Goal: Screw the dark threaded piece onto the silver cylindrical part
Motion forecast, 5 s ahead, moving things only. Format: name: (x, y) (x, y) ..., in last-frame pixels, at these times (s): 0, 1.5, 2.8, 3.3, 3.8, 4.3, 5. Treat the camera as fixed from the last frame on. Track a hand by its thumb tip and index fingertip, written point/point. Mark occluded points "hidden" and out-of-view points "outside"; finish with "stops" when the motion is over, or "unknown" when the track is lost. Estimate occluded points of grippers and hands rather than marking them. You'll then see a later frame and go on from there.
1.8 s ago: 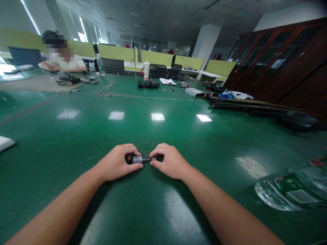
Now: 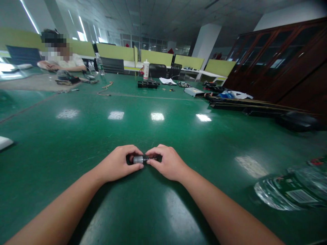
dark threaded piece: (154, 158) (153, 160) (164, 152) (160, 155) (153, 160) stops
right hand: (149, 161)/(145, 158) (148, 164)/(146, 160) (158, 155)/(158, 153) (154, 158)/(152, 155) (149, 163)/(145, 160) (148, 163)/(143, 159) (149, 165)/(146, 161)

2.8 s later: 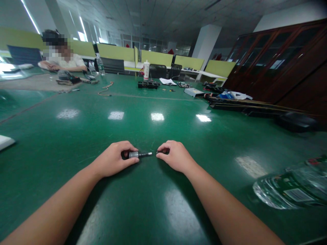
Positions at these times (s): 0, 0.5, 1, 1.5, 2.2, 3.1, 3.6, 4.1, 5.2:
silver and black cylindrical part: (133, 154) (134, 156) (136, 158) (136, 160) (135, 159) (133, 158) (132, 156) (131, 155) (139, 159)
dark threaded piece: (163, 152) (159, 154) (152, 159) (151, 159) (152, 159) (157, 156) (164, 151) (161, 153) (154, 158)
left hand: (139, 160)/(138, 155) (140, 162)/(139, 156) (142, 161)/(143, 157) (141, 166)/(142, 159) (140, 165)/(139, 159) (140, 163)/(137, 158) (138, 160)/(136, 155) (137, 161)/(136, 155) (143, 166)/(143, 158)
right hand: (157, 154)/(157, 153) (153, 157)/(151, 154) (148, 163)/(144, 159) (147, 162)/(142, 158) (148, 164)/(145, 160) (151, 160)/(149, 158) (160, 153)/(158, 151) (157, 156)/(154, 154) (149, 161)/(145, 158)

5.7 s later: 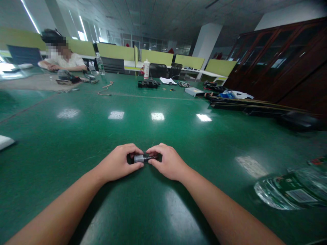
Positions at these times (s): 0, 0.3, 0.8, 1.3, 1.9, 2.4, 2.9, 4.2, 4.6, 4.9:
right hand: (150, 161)/(146, 154) (149, 163)/(146, 160) (147, 163)/(144, 160) (148, 162)/(145, 160) (151, 161)/(148, 159) (152, 160)/(149, 158) (153, 159)/(151, 157) (147, 163)/(145, 159) stops

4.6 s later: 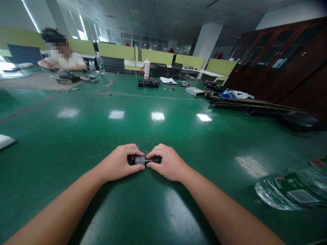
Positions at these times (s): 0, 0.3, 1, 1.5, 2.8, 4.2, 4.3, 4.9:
right hand: (148, 165)/(146, 161) (149, 163)/(146, 160) (149, 163)/(147, 161) (150, 162)/(148, 160) (154, 158)/(152, 156) (150, 160)/(145, 154) (150, 160)/(145, 155) (149, 164)/(145, 160)

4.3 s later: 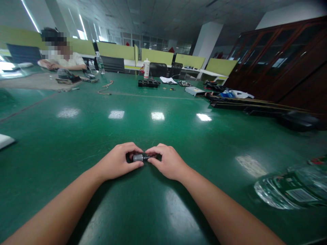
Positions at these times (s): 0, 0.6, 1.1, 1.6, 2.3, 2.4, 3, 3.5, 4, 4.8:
dark threaded piece: (154, 157) (153, 158) (154, 158) (156, 157) (158, 156) (159, 155) (161, 154) (167, 150) (163, 151) (153, 159)
right hand: (150, 159)/(144, 154) (148, 163)/(144, 159) (148, 162)/(146, 159) (150, 161)/(148, 158) (153, 159)/(150, 157) (153, 158)/(151, 156) (156, 157)/(153, 155) (163, 153)/(160, 150) (160, 154)/(156, 152) (148, 162)/(144, 159)

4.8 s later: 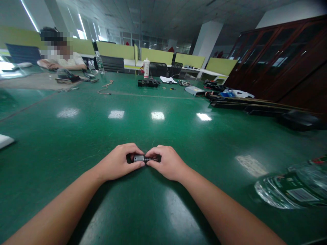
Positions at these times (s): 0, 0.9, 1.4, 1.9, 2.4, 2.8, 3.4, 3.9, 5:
dark threaded piece: (153, 159) (153, 160) (153, 160) (153, 160) (154, 160) (155, 159) (158, 157) (160, 156) (163, 153)
left hand: (144, 163)/(144, 159) (143, 167)/(144, 159) (143, 166)/(144, 160) (142, 166)/(143, 160) (142, 165)/(143, 159) (141, 165)/(142, 158) (141, 164)/(141, 157) (140, 162)/(141, 156) (140, 161)/(139, 155)
right hand: (149, 162)/(145, 159) (147, 164)/(145, 161) (147, 164)/(144, 161) (148, 165)/(146, 162) (148, 166)/(147, 161) (149, 164)/(150, 161) (152, 162)/(152, 160) (154, 160)/(154, 158) (157, 157)/(156, 155)

